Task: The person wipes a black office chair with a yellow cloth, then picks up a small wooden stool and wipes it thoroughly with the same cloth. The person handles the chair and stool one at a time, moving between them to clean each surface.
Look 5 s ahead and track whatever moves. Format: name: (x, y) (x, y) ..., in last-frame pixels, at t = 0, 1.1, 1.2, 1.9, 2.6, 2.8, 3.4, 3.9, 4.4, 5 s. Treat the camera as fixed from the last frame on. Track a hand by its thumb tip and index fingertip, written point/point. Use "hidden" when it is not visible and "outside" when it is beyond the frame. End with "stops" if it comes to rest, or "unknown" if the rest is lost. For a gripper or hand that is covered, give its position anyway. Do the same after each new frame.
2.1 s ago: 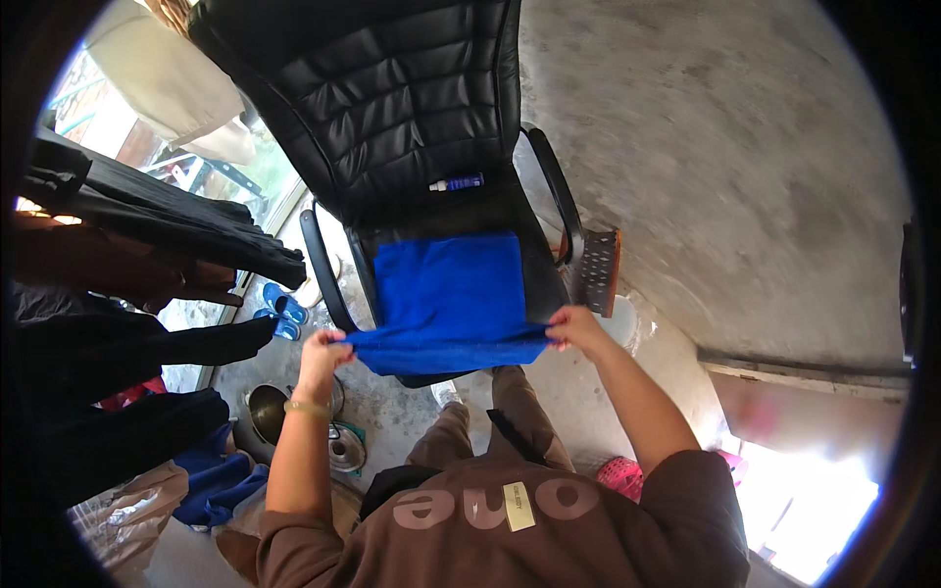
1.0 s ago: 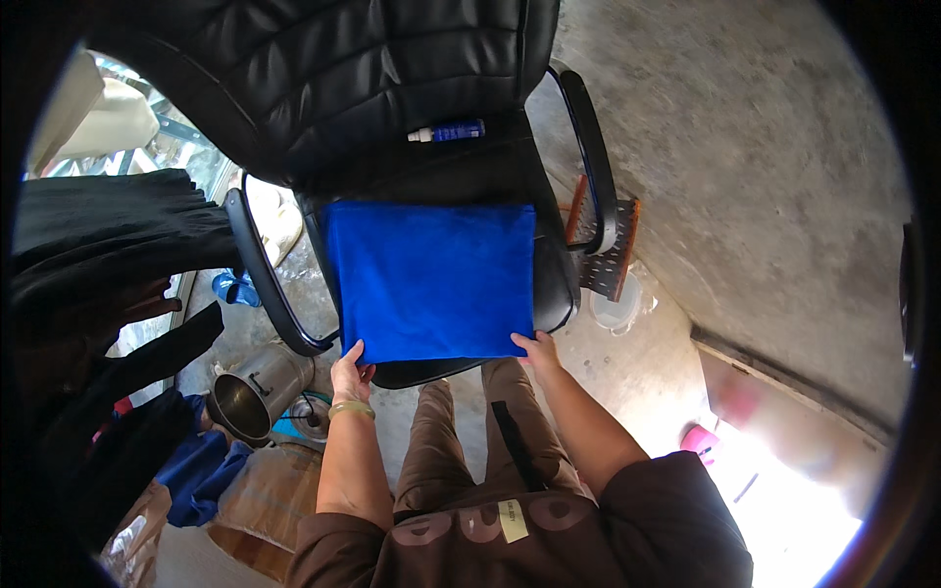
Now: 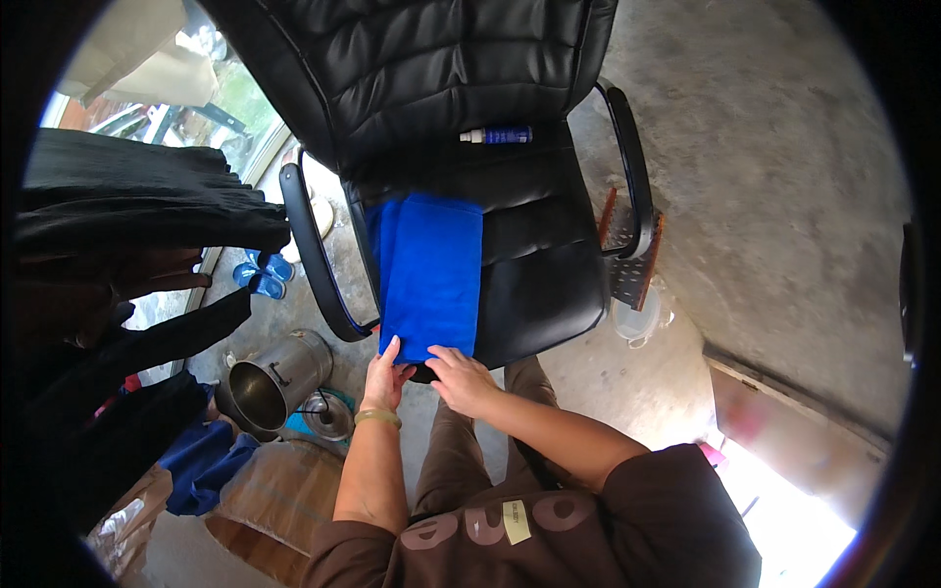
blue towel: (432, 276) (649, 338) (665, 332) (646, 251) (636, 259) stops
left hand: (392, 337)/(403, 337) (638, 345)/(646, 351) (643, 343)/(648, 353) (553, 312)/(556, 316) (469, 336)/(469, 339) (448, 351)/(447, 353) (412, 394)/(412, 391) (413, 391)/(415, 387) (463, 431)/(461, 423) (514, 445)/(506, 434)
right hand: (434, 386)/(431, 363) (681, 391)/(702, 355) (692, 375)/(715, 342) (638, 321)/(642, 300) (528, 338)/(522, 327) (508, 372)/(501, 363) (484, 434)/(478, 423) (508, 430)/(504, 414) (554, 435)/(549, 426) (570, 442)/(563, 432)

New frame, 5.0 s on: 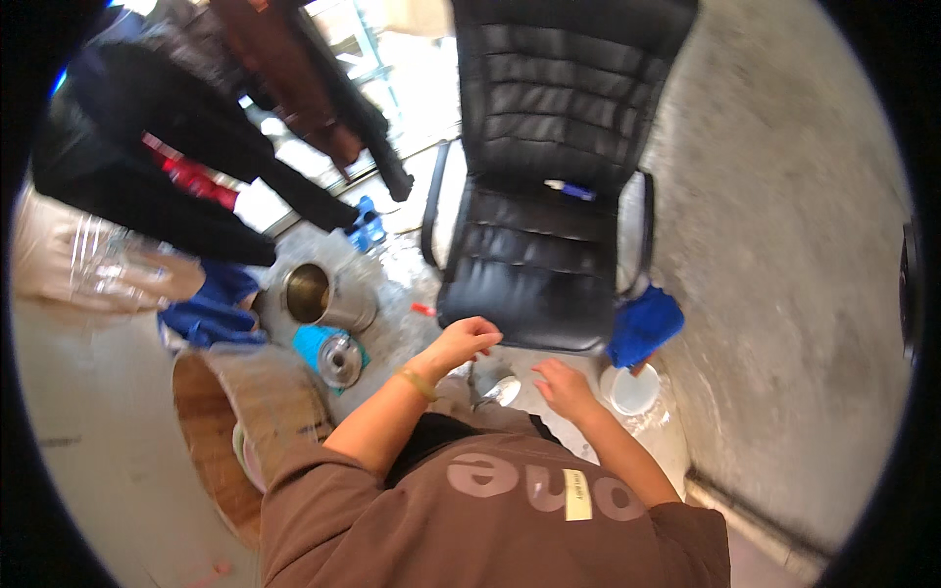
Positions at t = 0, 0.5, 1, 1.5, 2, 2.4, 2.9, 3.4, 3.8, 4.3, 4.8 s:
left hand: (499, 337)/(496, 337) (567, 337)/(566, 330) (591, 385)/(594, 382) (557, 266)/(568, 262) (465, 94)/(467, 67) outside outside outside outside outside outside
right hand: (537, 384)/(536, 371) (571, 389)/(575, 372) (553, 403)/(566, 390) (550, 322)/(559, 305) (517, 167)/(518, 137) outside outside outside unknown

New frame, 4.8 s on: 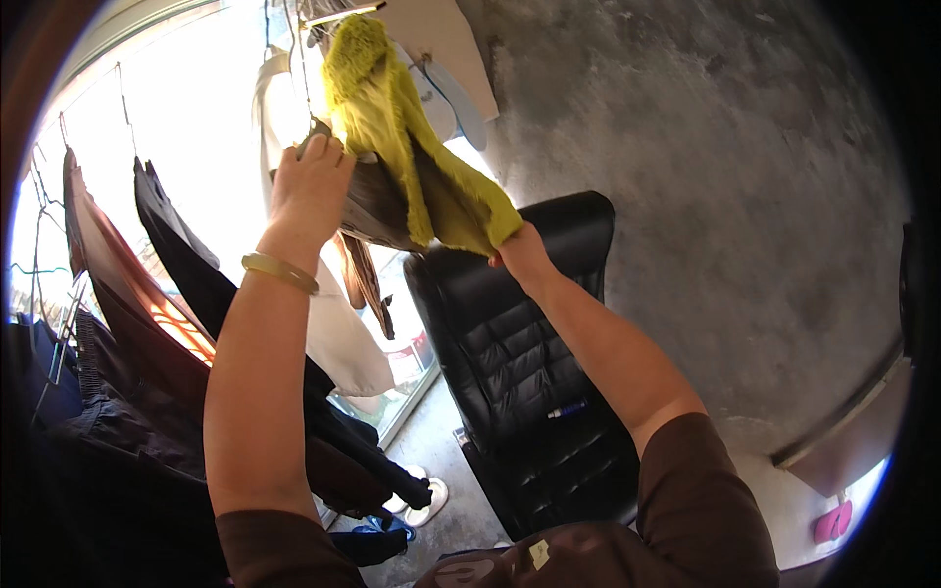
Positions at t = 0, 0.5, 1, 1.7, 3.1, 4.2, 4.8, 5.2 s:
yellow cloth: (448, 184) (540, 315) (630, 449) (582, 442) (568, 214) (472, 257) (569, 212) (476, 260)
gray-brown sneaker: (363, 201) (339, 193) stops
left hand: (329, 190)/(343, 159) (450, 288)/(455, 224) (609, 456)/(606, 424) (591, 416)/(586, 399) (459, 302)/(445, 267) (451, 313)/(436, 285) stops
right hand: (492, 236)/(485, 237) (602, 318)/(589, 296) (629, 382)/(610, 373) (576, 453)/(576, 416) (548, 215)/(559, 199) (443, 260)/(444, 244) (548, 222)/(563, 198) (453, 297)/(456, 258)

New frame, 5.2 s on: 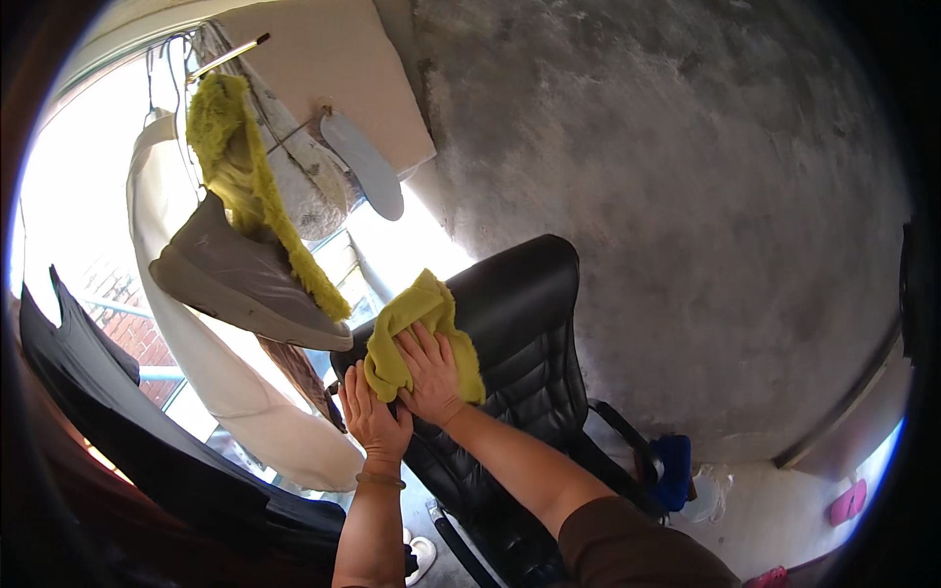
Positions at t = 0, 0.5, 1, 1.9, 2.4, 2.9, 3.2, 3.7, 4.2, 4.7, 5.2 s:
yellow cloth: (421, 338) (561, 254) (545, 347) (543, 367) (487, 430) (504, 412) (424, 535) (398, 412) (483, 521) (602, 485) (503, 554)
left hand: (398, 400)/(372, 366) (399, 404)/(378, 370) (401, 398)/(379, 365) (393, 399)/(373, 367) (399, 409)/(372, 379) (470, 558)/(437, 544) (477, 561)/(459, 551) (487, 563)/(468, 541) (489, 563)/(472, 542) (490, 558)/(489, 546) (492, 560)/(490, 548)
right hand: (400, 382)/(396, 338) (543, 254)/(560, 232) (511, 360)/(530, 342) (515, 378)/(531, 369) (505, 436)/(496, 421) (496, 439)/(498, 418) (441, 542)/(421, 532) (389, 440)/(374, 429) (505, 532)/(487, 520) (609, 488)/(607, 467) (470, 564)/(459, 552)

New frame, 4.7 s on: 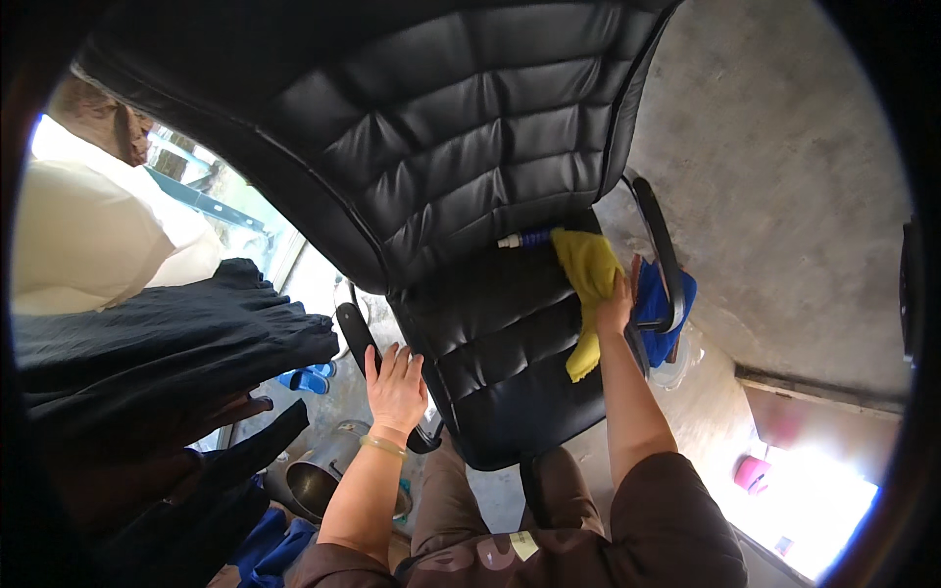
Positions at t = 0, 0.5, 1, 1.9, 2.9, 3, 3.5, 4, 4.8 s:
yellow cloth: (591, 294) (440, 360) (564, 300) (555, 321) (587, 241) (554, 259) (521, 270) (469, 310) (575, 402)
small blue spray bottle: (528, 238) (528, 238) (528, 238) (528, 238) (470, 329) (477, 352) (497, 370) (481, 378) (484, 355)
left hand: (417, 376)/(418, 356) (420, 380)/(420, 360) (417, 377)/(420, 362) (487, 340)/(497, 314) (475, 347)/(456, 338) (483, 372)/(464, 359) (495, 392)/(479, 379) (490, 387)/(472, 374) (483, 377)/(463, 360)
right hand: (599, 303)/(606, 272) (393, 367)/(381, 348) (574, 318)/(578, 294) (564, 348)/(562, 321) (587, 255)/(592, 228) (529, 261)/(530, 246) (519, 277)/(514, 271) (463, 311)/(458, 300) (580, 409)/(572, 400)

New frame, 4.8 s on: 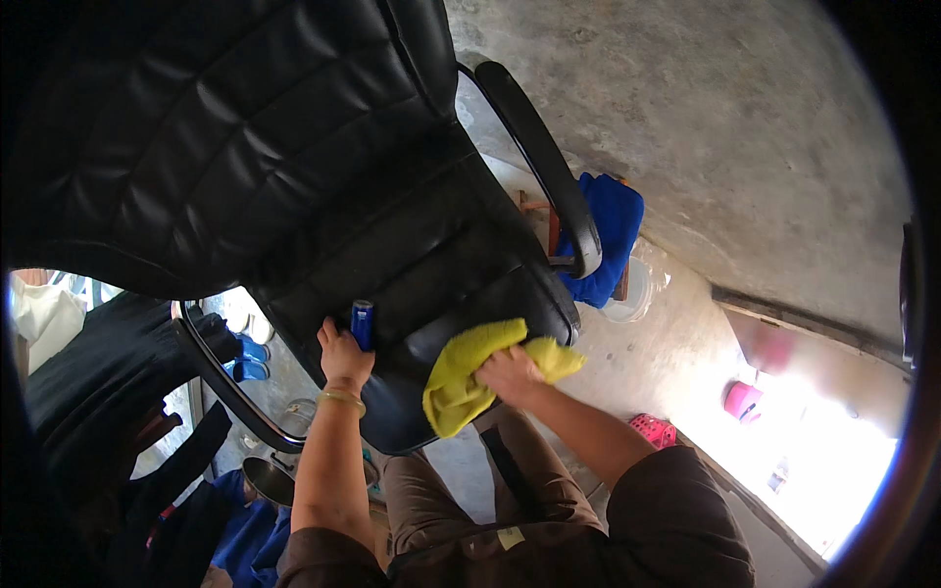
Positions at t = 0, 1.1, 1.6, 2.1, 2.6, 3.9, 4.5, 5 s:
yellow cloth: (485, 367) (463, 226) (467, 371) (449, 346) (448, 206) (446, 435) (399, 444) (548, 369)
small blue spray bottle: (362, 328) (366, 322) (367, 323) (367, 322) (319, 225) stops
left hand: (369, 350)/(346, 335) (373, 349)/(349, 334) (366, 350)/(353, 335) (374, 349)/(352, 331) (322, 260)/(299, 241) (284, 418)/(274, 399) stops
right hand: (493, 376)/(482, 366) (465, 235)/(454, 218) (473, 374)/(460, 362) (446, 363)/(435, 347) (448, 234)/(443, 198) (440, 444)/(423, 440) (408, 452)/(392, 440) (550, 381)/(535, 370)

